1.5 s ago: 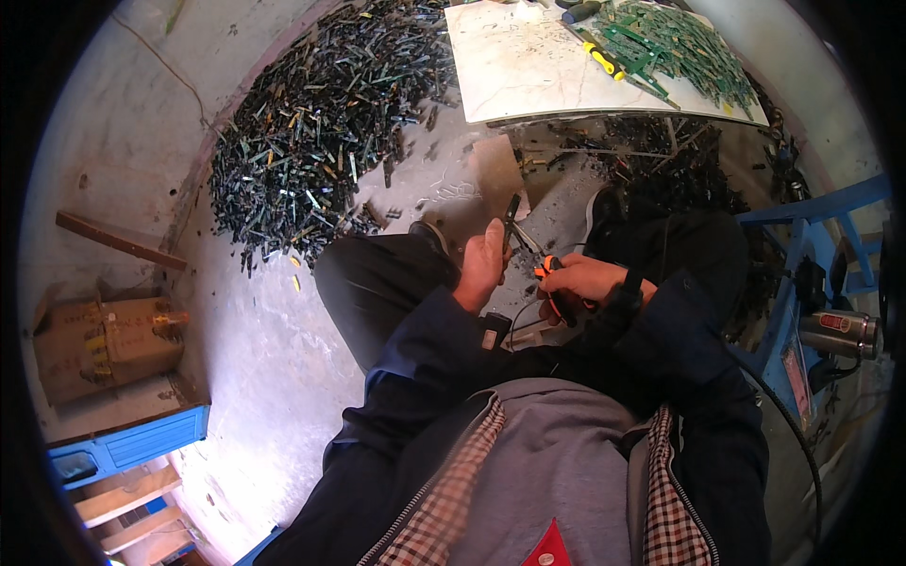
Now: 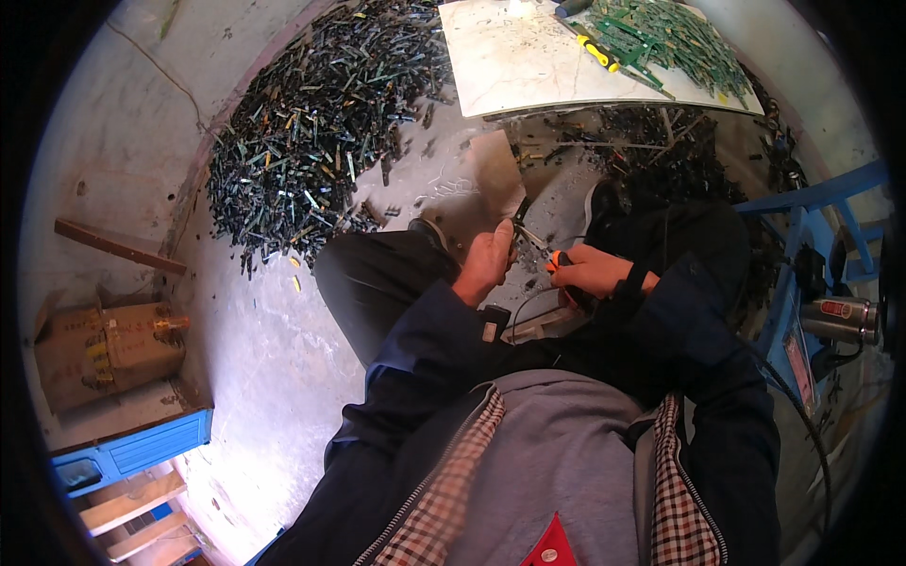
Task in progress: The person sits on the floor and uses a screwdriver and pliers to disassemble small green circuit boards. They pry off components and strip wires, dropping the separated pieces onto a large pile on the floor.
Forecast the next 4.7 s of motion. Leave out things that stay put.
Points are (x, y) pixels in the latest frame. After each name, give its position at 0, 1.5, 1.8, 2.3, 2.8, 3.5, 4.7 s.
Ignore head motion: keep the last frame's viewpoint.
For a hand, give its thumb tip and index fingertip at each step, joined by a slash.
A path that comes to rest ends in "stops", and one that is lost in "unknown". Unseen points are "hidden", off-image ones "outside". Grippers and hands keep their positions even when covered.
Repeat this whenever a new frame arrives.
right hand: (556, 282)/(561, 291) (561, 286)/(559, 296) (560, 287)/(556, 298) (559, 286)/(551, 302) (558, 280)/(554, 299) (554, 276)/(562, 295) (548, 278)/(542, 298)

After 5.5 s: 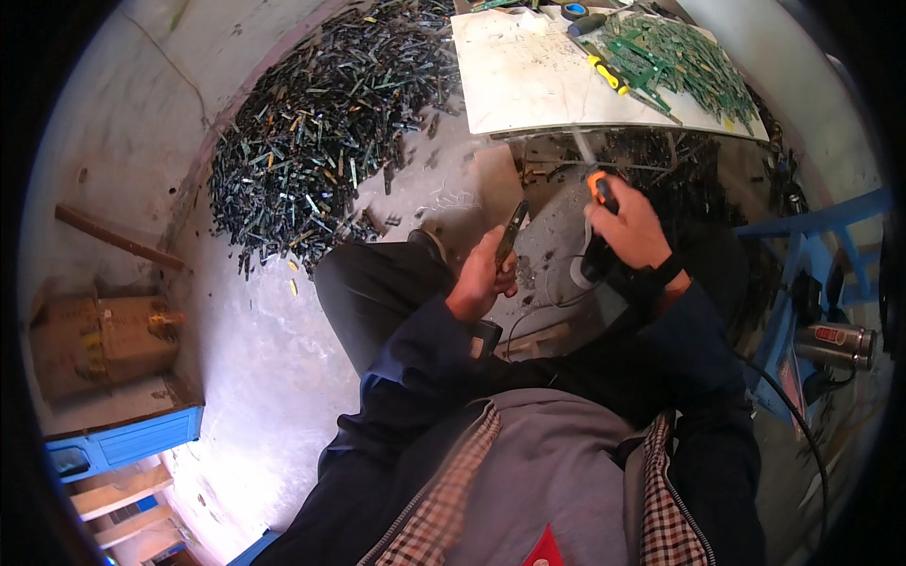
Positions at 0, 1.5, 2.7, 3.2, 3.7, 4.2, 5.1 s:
orange and black needle-nose pliers: (596, 180) (550, 75) stops
yellow and black screwdriver: (597, 65) (606, 60) (561, 109) (563, 117) (561, 118) (554, 112) (568, 100)
narrow dark green circuit board strip: (511, 232) (509, 129) (514, 127) stops
left hand: (496, 224)/(501, 266) (495, 126)/(510, 160) (502, 122)/(520, 160) stops
right hand: (591, 208)/(591, 197) (627, 75)/(640, 75) (586, 101)/(601, 90) (572, 116)/(582, 106) (572, 120)/(580, 108) (566, 105)/(574, 100) (581, 80)/(583, 87)

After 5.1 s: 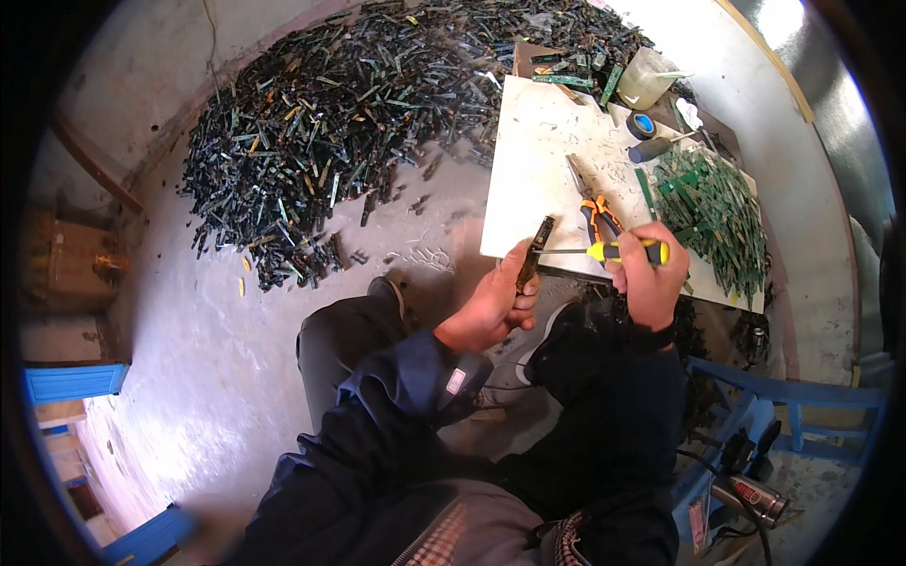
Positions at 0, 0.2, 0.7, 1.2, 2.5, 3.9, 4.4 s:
yellow and black screwdriver: (602, 252) (597, 264) (594, 271) (585, 263) (598, 257) (590, 256) (583, 237)
right hand: (625, 236)/(623, 242) (615, 261)/(621, 261) (609, 269)/(620, 267) (601, 257)/(611, 257) (611, 246)/(622, 247) (599, 248)/(614, 250) (594, 219)/(610, 226)

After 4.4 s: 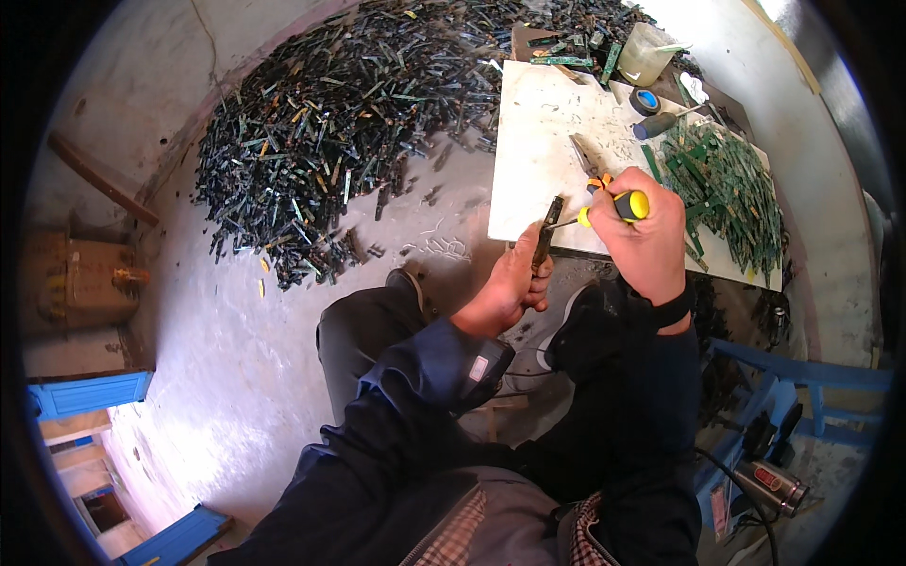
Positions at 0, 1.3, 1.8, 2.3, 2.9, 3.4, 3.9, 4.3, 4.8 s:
orange and black needle-nose pliers: (597, 181) (597, 181) (597, 181) (597, 181) (597, 181) (600, 185) (597, 190) (566, 317) (481, 416)
yellow and black screwdriver: (587, 216) (604, 211) (605, 237) (608, 217) (651, 183) (636, 188) stops
narrow dark green circuit board strip: (546, 231) (546, 232) (546, 229) (546, 230) (545, 232) (541, 226) (517, 239) (456, 264) (466, 304)
left hand: (534, 223)/(536, 271) (536, 223)/(532, 273) (533, 221)/(537, 269) (534, 221)/(537, 269) (534, 223)/(534, 270) (527, 222)/(528, 271) (499, 232)/(503, 285) (445, 257)/(455, 305) (450, 295)/(458, 342)
right hand: (598, 197)/(615, 204) (624, 185)/(626, 199) (624, 221)/(636, 231) (634, 192)/(633, 203) (652, 197)/(663, 178) (616, 213)/(637, 193) (593, 211)/(619, 196) (597, 327)/(560, 314) (506, 446)/(473, 409)

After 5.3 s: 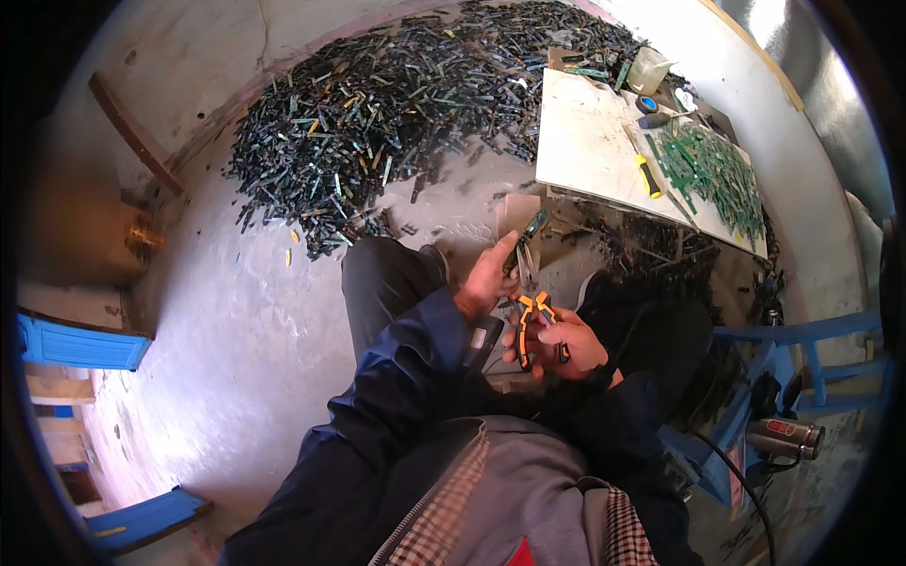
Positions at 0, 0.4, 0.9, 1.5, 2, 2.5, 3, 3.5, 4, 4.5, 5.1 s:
orange and black needle-nose pliers: (534, 303) (539, 300) (554, 304) (556, 308) stops
narrow dark green circuit board strip: (524, 241) (526, 241) (531, 251) (536, 254) (535, 254) (536, 259) stops
left hand: (510, 233)/(513, 272) (514, 236)/(517, 274) (524, 246)/(512, 287) (527, 253)/(516, 291) (525, 250)/(518, 291) (526, 253)/(515, 296) (526, 254)/(514, 293) (530, 251)/(518, 294) (529, 252)/(516, 295) (528, 254)/(516, 299) (525, 260)/(513, 300)
right hand: (547, 337)/(517, 315) (551, 332)/(521, 316) (570, 326)/(537, 321) (567, 333)/(538, 327) (567, 332)/(535, 326) (568, 330)/(539, 333) (556, 331)/(535, 329) (562, 338)/(540, 332) (570, 337)/(546, 333) (575, 329)/(546, 337) (563, 332)/(550, 337)

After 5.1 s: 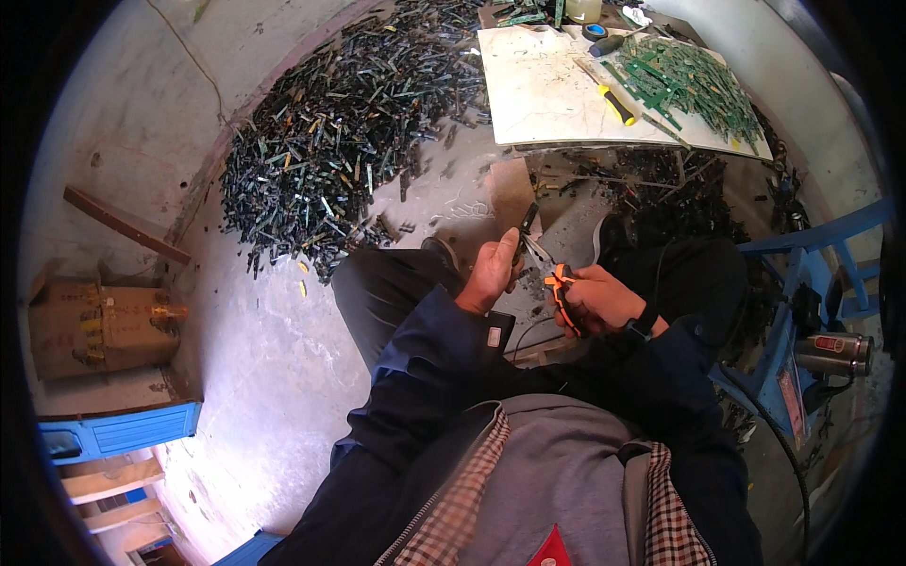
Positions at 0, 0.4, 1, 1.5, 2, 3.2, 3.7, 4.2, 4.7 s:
orange and black needle-nose pliers: (556, 276) (555, 276) (554, 269) (551, 258) (551, 236) (533, 258) (541, 260) stops
narrow dark green circuit board strip: (524, 231) (524, 229) (516, 224) (510, 211) (505, 198) (510, 202) (516, 211) stops
left hand: (512, 229)/(513, 273) (511, 226)/(513, 266) (502, 220)/(501, 260) (497, 206)/(500, 245) (493, 196)/(503, 234) (494, 205)/(503, 244) (502, 209)/(512, 243) (509, 212)/(514, 255) (507, 213)/(516, 256)
right hand: (569, 294)/(557, 302) (562, 296)/(568, 305) (561, 290)/(566, 288) (565, 275)/(553, 280) (567, 262)/(543, 262) (555, 275)/(525, 282) (558, 281)/(538, 283) (553, 285)/(546, 292) (559, 281)/(543, 289)

